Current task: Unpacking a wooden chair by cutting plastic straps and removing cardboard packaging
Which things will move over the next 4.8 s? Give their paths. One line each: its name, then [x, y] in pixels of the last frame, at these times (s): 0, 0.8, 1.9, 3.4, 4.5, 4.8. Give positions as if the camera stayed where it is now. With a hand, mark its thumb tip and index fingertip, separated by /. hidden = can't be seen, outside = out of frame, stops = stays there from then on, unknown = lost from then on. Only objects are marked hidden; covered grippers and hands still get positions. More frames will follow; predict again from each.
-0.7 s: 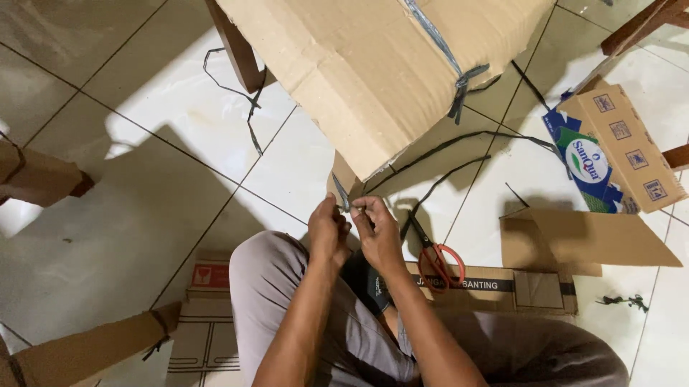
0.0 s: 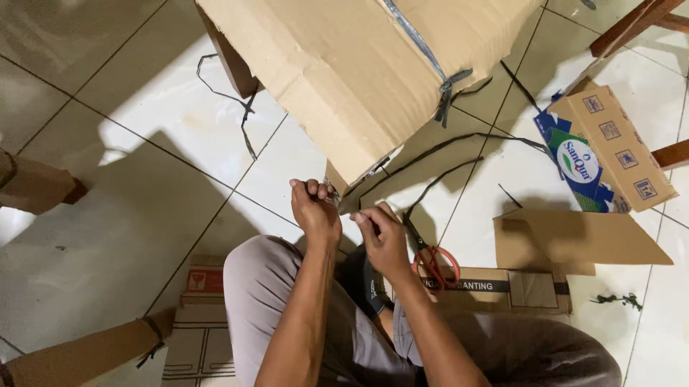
left hand: [289, 182]/[306, 189] [296, 153]/[308, 170] [325, 200]/[327, 209] [339, 214]/[344, 209] [331, 206]/[342, 215] [343, 206]/[347, 208]
right hand: [355, 215]/[350, 220] [377, 197]/[382, 215] [357, 208]/[356, 206] [357, 217]/[356, 214] [356, 220]/[345, 213] [355, 218]/[348, 211]

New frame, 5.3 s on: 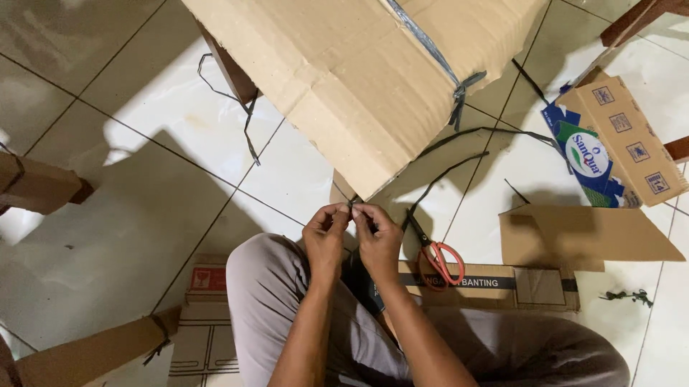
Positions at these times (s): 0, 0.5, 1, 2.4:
right hand: [355, 210]/[353, 206] [351, 212]/[350, 210] [354, 211]/[354, 210] [358, 243]/[352, 241]

